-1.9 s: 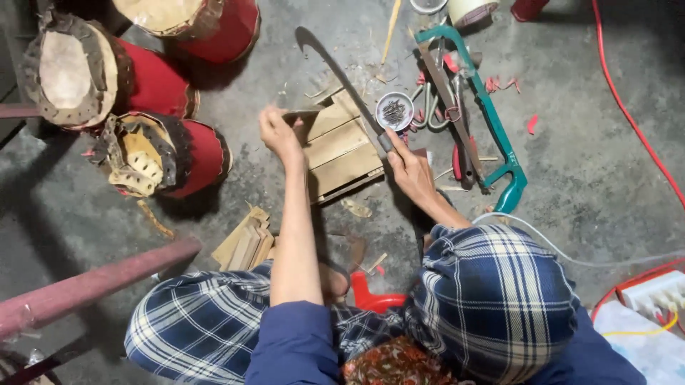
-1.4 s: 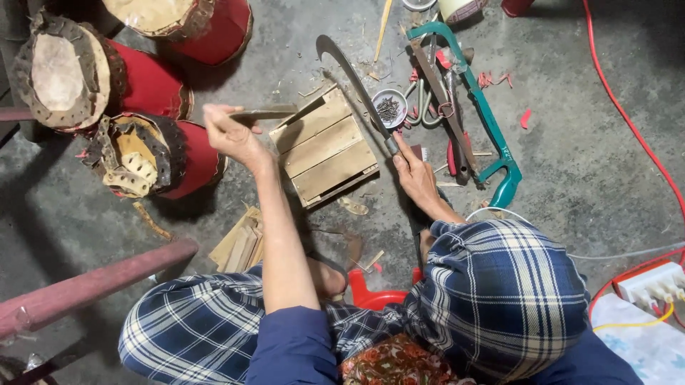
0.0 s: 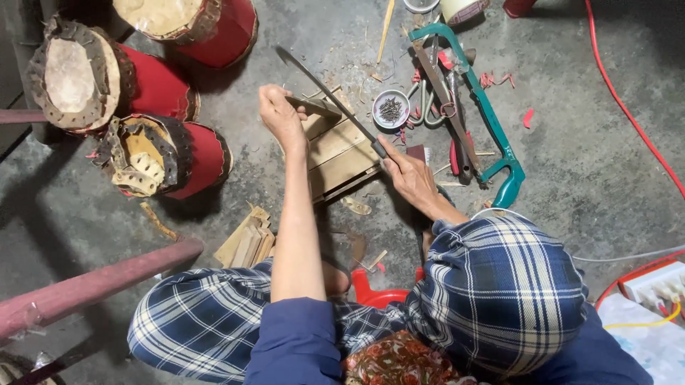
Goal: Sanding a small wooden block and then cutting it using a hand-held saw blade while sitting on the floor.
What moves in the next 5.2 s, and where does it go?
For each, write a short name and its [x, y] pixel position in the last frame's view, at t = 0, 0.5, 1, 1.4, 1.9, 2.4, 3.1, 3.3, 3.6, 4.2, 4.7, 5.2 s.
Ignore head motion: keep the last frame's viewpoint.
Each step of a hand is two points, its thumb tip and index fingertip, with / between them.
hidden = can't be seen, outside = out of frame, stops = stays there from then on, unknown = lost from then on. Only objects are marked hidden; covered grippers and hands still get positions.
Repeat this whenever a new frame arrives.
left hand: [275, 86]/[287, 92] [270, 86]/[285, 91] [275, 84]/[290, 90] [278, 84]/[291, 90] [276, 85]/[289, 90] [271, 86]/[287, 91] [271, 83]/[287, 88] [271, 82]/[288, 88] [269, 83]/[285, 88] [272, 86]/[287, 90] [274, 81]/[290, 87] [311, 103]/[301, 69]

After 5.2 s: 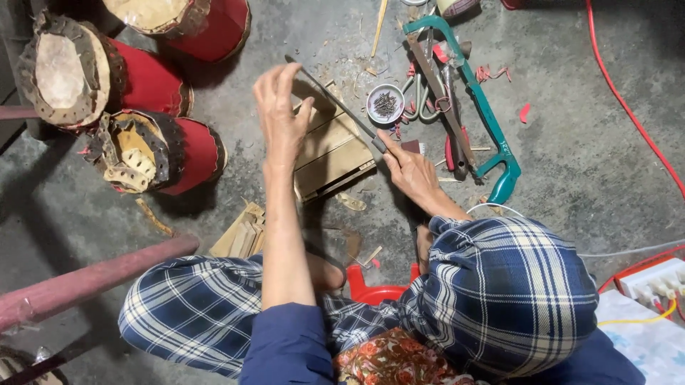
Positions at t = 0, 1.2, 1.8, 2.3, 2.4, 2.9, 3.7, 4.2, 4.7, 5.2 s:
left hand: [310, 101]/[298, 67] [294, 92]/[298, 83] [292, 91]/[295, 81] [290, 90]/[290, 78] [289, 90]/[288, 78] [285, 91]/[283, 77] [291, 89]/[291, 77] [290, 86]/[288, 74] [289, 87]/[286, 74] [286, 92]/[281, 75]

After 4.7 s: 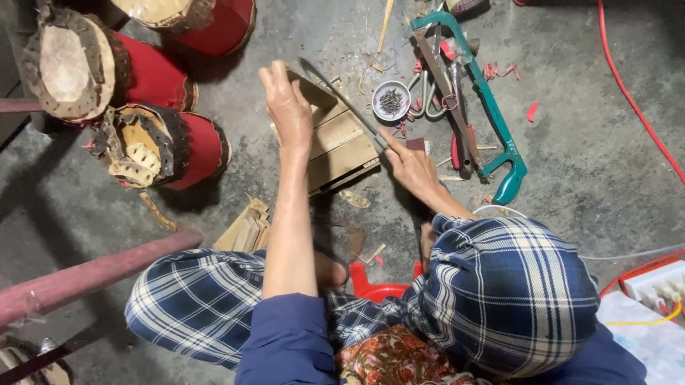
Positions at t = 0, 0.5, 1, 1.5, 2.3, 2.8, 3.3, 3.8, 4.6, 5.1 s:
small flat wooden block: [312, 91] [311, 94] [309, 94] [311, 97] [308, 105] [307, 109] [309, 100] [314, 98] [320, 94] [321, 94]
left hand: [292, 82]/[289, 69] [289, 87]/[284, 69] [290, 90]/[287, 76] [297, 87]/[293, 79] [300, 107]/[297, 106] [284, 106]/[283, 107] [298, 97]/[290, 98] [298, 78]/[290, 82] [305, 73]/[295, 82] [306, 71]/[295, 79]

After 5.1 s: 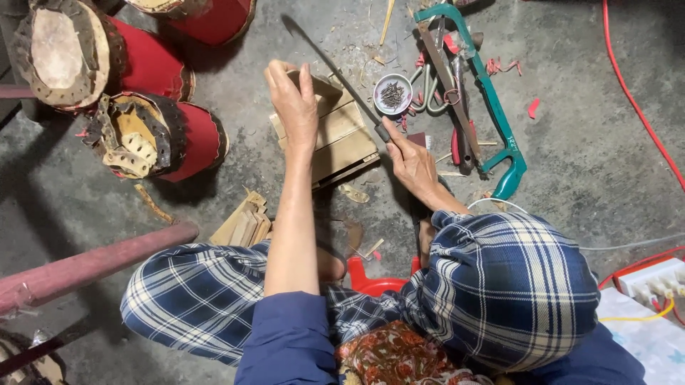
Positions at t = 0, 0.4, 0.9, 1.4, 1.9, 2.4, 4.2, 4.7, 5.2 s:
long-handled curved billhook knife: [374, 120] [382, 113] [387, 123] [384, 126] [465, 97] [476, 108] [524, 121] stops
small flat wooden block: [321, 88] [319, 90] [313, 98] [311, 104] [312, 110] [315, 111] [309, 114] stops
left hand: [306, 64]/[295, 72] [303, 70]/[293, 77] [299, 100]/[289, 84] [300, 113]/[264, 81] [295, 115]/[290, 102] [300, 118]/[294, 104] [292, 119]/[283, 107] stops
right hand: [390, 145]/[386, 119] [399, 142]/[396, 116] [403, 148]/[396, 123] [402, 150]/[395, 125] [466, 126]/[478, 112] [481, 122]/[493, 110] unknown

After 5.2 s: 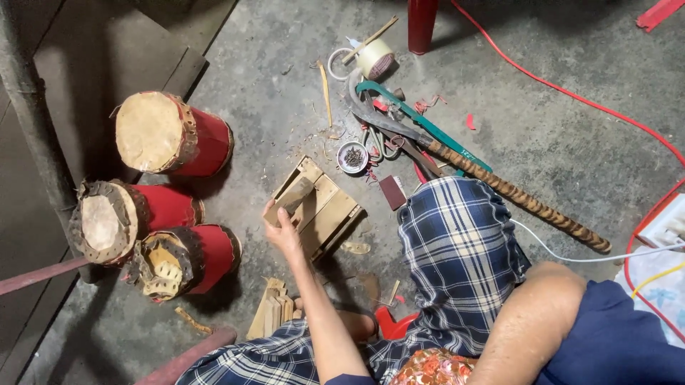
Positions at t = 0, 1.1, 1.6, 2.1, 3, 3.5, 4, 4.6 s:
long-handled curved billhook knife: [437, 147] [437, 147] [437, 147] [437, 147] [443, 140] [378, 169] [357, 189] [342, 192]
small flat wooden block: [291, 199] [292, 199] [293, 199] [293, 200] [299, 193] [290, 190] [289, 179] [293, 178]
left hand: [278, 210]/[269, 202] [280, 210]/[271, 202] [281, 209]/[272, 201] [281, 209]/[272, 202] [283, 207]/[276, 201] [272, 200]/[269, 194] [269, 179]/[266, 175] [273, 176]/[272, 172]
right hand: outside [427, 12]/[400, 42] unknown

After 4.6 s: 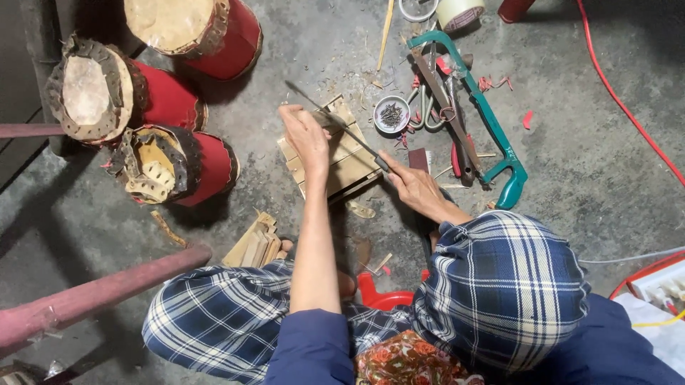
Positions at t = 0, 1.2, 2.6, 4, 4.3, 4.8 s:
left hand: [303, 114]/[302, 108] [302, 105]/[303, 101] [289, 104]/[291, 102] [289, 104]/[295, 103] [289, 104]/[297, 103] [298, 88]/[307, 96]

